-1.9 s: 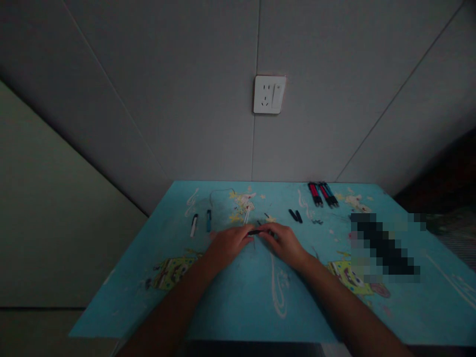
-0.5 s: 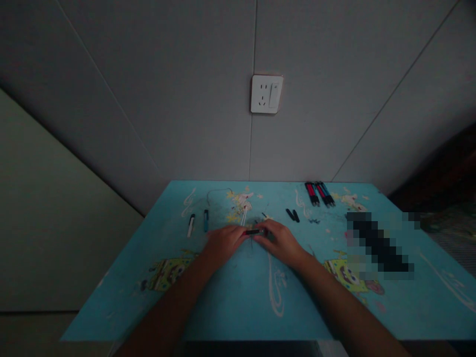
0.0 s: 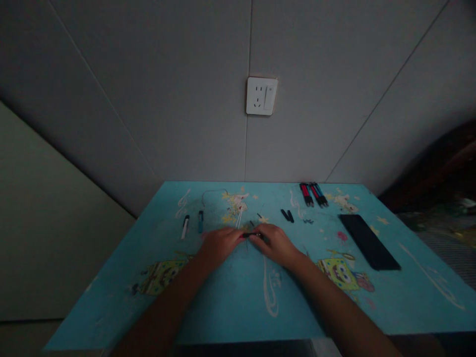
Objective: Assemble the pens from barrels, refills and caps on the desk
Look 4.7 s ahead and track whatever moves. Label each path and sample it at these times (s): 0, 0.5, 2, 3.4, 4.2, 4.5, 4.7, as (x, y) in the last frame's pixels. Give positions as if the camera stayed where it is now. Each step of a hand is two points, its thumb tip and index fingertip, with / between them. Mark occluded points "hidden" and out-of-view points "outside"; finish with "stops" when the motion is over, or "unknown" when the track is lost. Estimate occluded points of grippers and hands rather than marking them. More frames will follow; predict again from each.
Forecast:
red pen with black grip: (245, 235) (238, 220) (248, 235) stops
small pen tip cone: (305, 221) hidden (264, 224) (260, 235) stops
left hand: (243, 240)/(245, 235) (235, 228)/(240, 215) (245, 249)/(249, 249) (242, 245)/(250, 239) (247, 246)/(253, 238) (246, 243)/(251, 235) (246, 242)/(246, 239)
right hand: (252, 238)/(253, 240) (292, 213)/(294, 212) (269, 225)/(266, 224) (264, 236)/(260, 235) (261, 231)/(265, 244) (263, 232)/(264, 238) (261, 234)/(264, 242)

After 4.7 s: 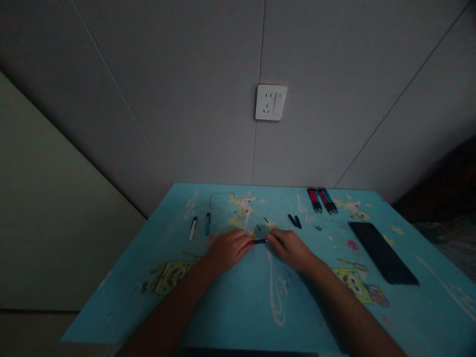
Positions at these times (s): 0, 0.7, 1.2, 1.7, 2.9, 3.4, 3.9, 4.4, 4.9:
red pen with black grip: (254, 242) (243, 228) (239, 236) (239, 237) (243, 233) (306, 198) stops
blue pen barrel: (207, 224) (207, 224) (207, 224) (207, 224) (207, 224) (208, 220) (208, 217) (223, 217) (245, 237)
small pen tip cone: (266, 241) (254, 252) (243, 260) (243, 264) hidden hidden hidden hidden hidden
left hand: (252, 246)/(253, 243) (237, 223)/(232, 207) (237, 221)/(235, 212) (239, 223)/(237, 211) (240, 224)/(232, 210) (214, 212)/(215, 210) (208, 218)/(208, 219) (223, 220)/(225, 215) (248, 239)/(250, 234)
right hand: (268, 239)/(270, 247) (261, 236)/(260, 251) (261, 240)/(258, 255) (258, 242)/(257, 257) (250, 253)/(250, 254) (312, 206)/(316, 211) (295, 204)/(302, 209) (250, 243)/(253, 249) (258, 237)/(256, 241)

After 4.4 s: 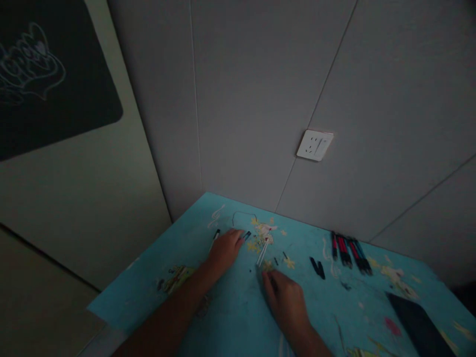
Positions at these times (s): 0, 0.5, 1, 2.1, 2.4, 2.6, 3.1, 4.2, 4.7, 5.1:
blue pen barrel: (244, 238) (262, 267) (282, 287) (270, 270) (278, 266) (272, 259) (273, 268) (282, 278) (283, 268) (282, 268)
left hand: (243, 240)/(245, 236) (265, 269)/(268, 266) (271, 284)/(274, 284) (268, 279)/(269, 280) (271, 281)/(274, 277) (268, 270)/(272, 268) (272, 273)/(274, 269) (275, 282)/(275, 277) (270, 274)/(270, 271) (270, 273)/(270, 273)
right hand: (268, 275)/(267, 284) (276, 272)/(272, 275) (308, 267)/(303, 266) (274, 277)/(273, 274) (281, 272)/(280, 267) (280, 272)/(277, 265) (285, 266)/(278, 266) (297, 250)/(294, 244) (301, 267)/(297, 263) (300, 267)/(295, 264)

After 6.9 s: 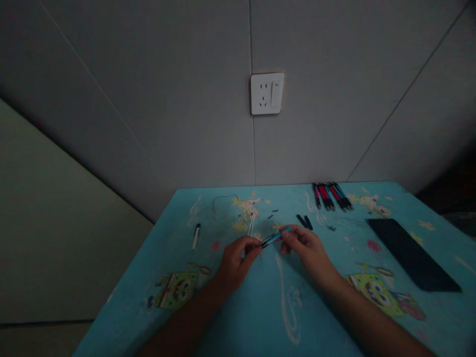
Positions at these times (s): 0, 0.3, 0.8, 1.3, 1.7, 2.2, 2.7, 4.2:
blue pen barrel: (274, 238) (272, 237) (273, 235) (275, 235) (274, 236) (272, 238) (290, 226) (276, 238)
white pen refill: (252, 227) (252, 227) (252, 227) (252, 227) (257, 229) (261, 234) (264, 232) (260, 236)
left hand: (260, 250)/(260, 249) (262, 252)/(262, 249) (261, 249)/(264, 253) (251, 244)/(253, 240) (247, 241)/(246, 244) (248, 242)/(245, 245) (248, 241)/(247, 244) (247, 236)/(251, 236)
right hand: (284, 234)/(280, 237) (282, 232)/(278, 239) (283, 231)/(279, 232) (281, 231)/(279, 234) (280, 233)/(277, 235) (279, 235)/(276, 235) (296, 221)/(293, 223) (280, 243)/(271, 234)

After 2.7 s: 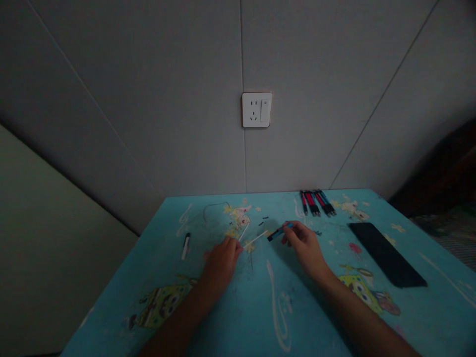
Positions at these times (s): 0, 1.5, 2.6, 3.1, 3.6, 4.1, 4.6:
blue pen barrel: (280, 232) (267, 244) (232, 250) hidden hidden hidden (238, 255)
white pen refill: (255, 239) (250, 243) (231, 229) (243, 242) (248, 247) (251, 249) (247, 246)
small dark pen spring: (260, 223) (260, 223) hidden (264, 227) (257, 243) (256, 247) hidden
left hand: (240, 249)/(239, 252) (239, 243)/(243, 243) (231, 232)/(239, 233) (243, 240)/(246, 249) (252, 250)/(253, 259) (253, 252)/(255, 259) (249, 250)/(251, 257)
right hand: (285, 227)/(283, 228) (271, 249)/(262, 241) (266, 231)/(258, 225) (267, 233)/(260, 226) (262, 242)/(258, 239) (260, 247)/(256, 245) (281, 229)/(280, 229)

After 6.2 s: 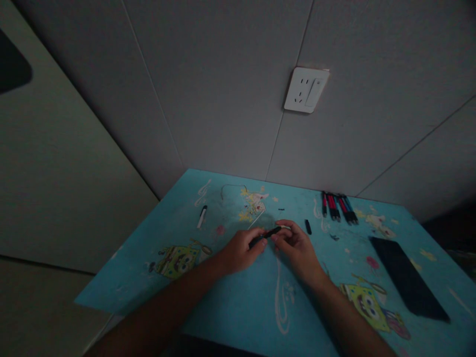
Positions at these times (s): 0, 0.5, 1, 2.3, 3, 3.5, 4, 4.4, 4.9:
blue pen barrel: (257, 240) (262, 238) (265, 241) (262, 239) (262, 230) (258, 227) (259, 223) (270, 240) (260, 233)
black pen grip section: (273, 231) (274, 236) (274, 241) (271, 240) (276, 234) (267, 243) (277, 230) (285, 233) (275, 229)
left hand: (267, 242)/(270, 240) (263, 243)/(269, 235) (262, 246)/(272, 239) (261, 244)/(268, 239) (257, 230)/(254, 224) (252, 220)/(247, 208) (254, 225)/(252, 215) (267, 249)/(265, 254) (263, 236)/(261, 241)
right hand: (275, 237)/(276, 225) (273, 240)/(273, 235) (278, 237)/(277, 250) (276, 240)/(274, 245) (280, 235)/(281, 247) (267, 248)/(270, 257) (279, 235)/(277, 236) (286, 232)/(283, 228) (294, 227)/(291, 229)

